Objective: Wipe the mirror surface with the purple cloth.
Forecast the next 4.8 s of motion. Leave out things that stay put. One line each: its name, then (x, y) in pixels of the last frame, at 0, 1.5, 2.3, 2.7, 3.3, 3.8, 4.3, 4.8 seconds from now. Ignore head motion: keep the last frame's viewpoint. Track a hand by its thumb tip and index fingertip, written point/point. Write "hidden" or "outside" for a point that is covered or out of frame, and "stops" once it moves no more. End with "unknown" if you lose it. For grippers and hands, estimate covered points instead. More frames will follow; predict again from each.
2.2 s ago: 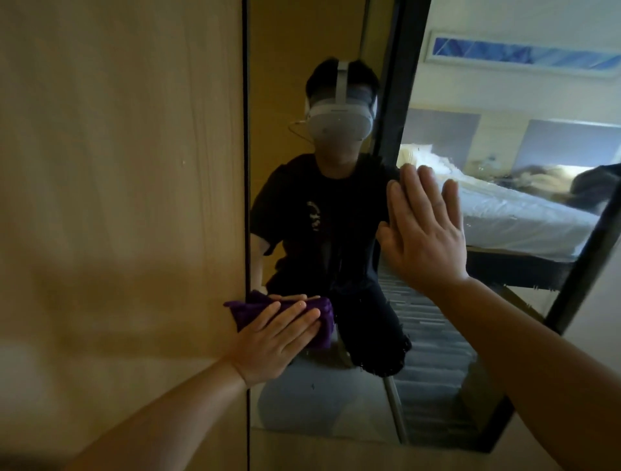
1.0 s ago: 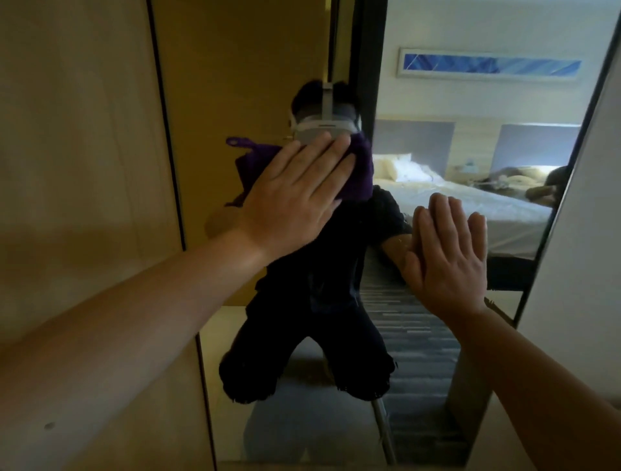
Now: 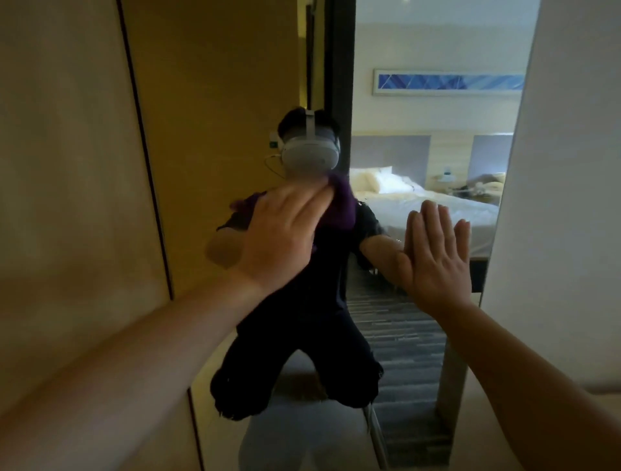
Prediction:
purple cloth: (301, 206) (323, 324) (392, 199) (381, 329) (427, 146) (466, 184) (425, 366) (385, 348)
left hand: (309, 215)/(324, 188) (332, 334)/(355, 313) (410, 213)/(422, 180) (395, 341)/(413, 319) (432, 161)/(451, 119) (484, 201)/(500, 168) (441, 381)/(455, 362) (407, 352)/(417, 335)
right hand: (399, 250)/(417, 210) (453, 226)/(476, 190) (453, 226)/(470, 192) (455, 226)/(471, 192) (493, 224)/(515, 190) (494, 224)/(514, 192) (494, 223)/(513, 190) (501, 222)/(515, 189)

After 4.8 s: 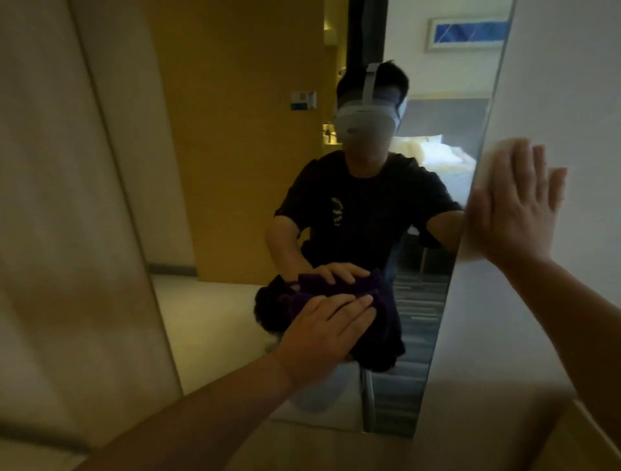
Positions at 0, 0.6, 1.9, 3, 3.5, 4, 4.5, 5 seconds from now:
purple cloth: (332, 313) (177, 311) (201, 416) (252, 409) (254, 341) (305, 327) (295, 426) (331, 274)
left hand: (353, 319)/(369, 304) (181, 316)/(197, 295) (199, 429)/(223, 408) (253, 415)/(274, 405) (263, 344)/(274, 332) (316, 332)/(331, 323) (296, 437)/(318, 430) (336, 280)/(351, 266)
right hand: (486, 186)/(512, 147) (262, 328)/(269, 289) (263, 310)/(261, 278) (329, 296)/(334, 266) (333, 301)/(334, 267) (379, 285)/(390, 255) (380, 284)/(391, 254) (413, 283)/(423, 250)

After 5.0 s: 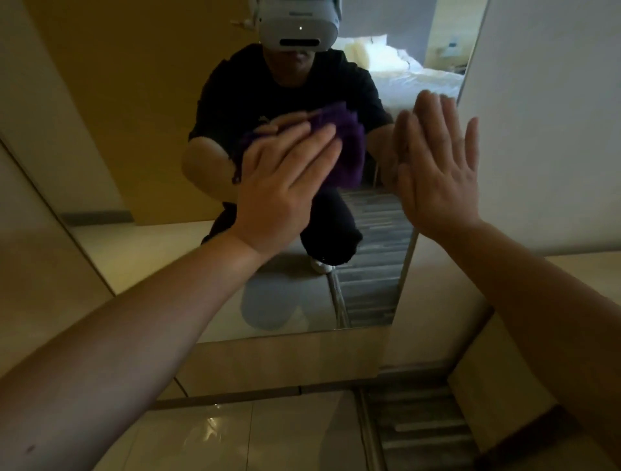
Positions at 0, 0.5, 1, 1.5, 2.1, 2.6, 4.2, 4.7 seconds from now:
purple cloth: (306, 153) (341, 249) (329, 327) (409, 135) (371, 323) (322, 324) hidden hidden
left hand: (313, 160)/(331, 140) (351, 258)/(371, 244) (329, 334)/(353, 317) (416, 143)/(435, 123) (371, 328)/(390, 316) (321, 340)/(346, 318) unknown
right hand: (405, 153)/(416, 109) (409, 145)/(426, 103) (409, 143)/(419, 105) (456, 181)/(483, 141) (456, 179)/(484, 141) (456, 188)/(476, 148) (210, 253)/(192, 232) (246, 271)/(217, 252)

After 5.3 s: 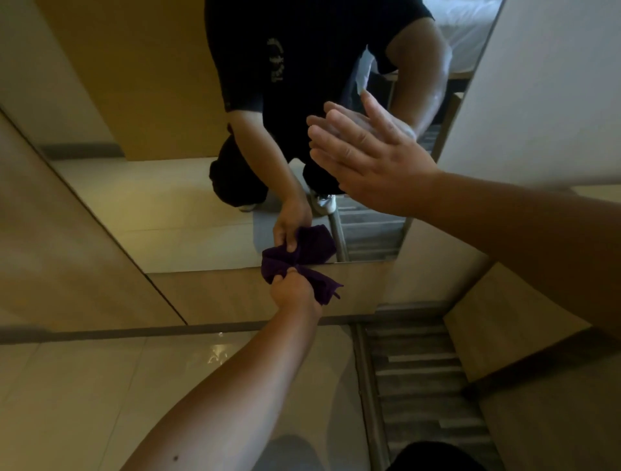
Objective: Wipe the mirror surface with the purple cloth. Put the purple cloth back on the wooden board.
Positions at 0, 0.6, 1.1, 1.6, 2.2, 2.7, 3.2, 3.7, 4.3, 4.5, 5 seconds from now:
purple cloth: (302, 279) (339, 276) (393, 276) (456, 304) (299, 337) hidden hidden hidden hidden hidden outside
left hand: (296, 274)/(285, 269) (334, 270)/(323, 269) (388, 267)/(383, 268) (447, 285)/(451, 276) (324, 324)/(369, 292) unknown
right hand: (322, 161)/(294, 122) (390, 161)/(370, 131) (391, 163)/(370, 132) (387, 168)/(372, 128) (387, 162)/(347, 111) unknown

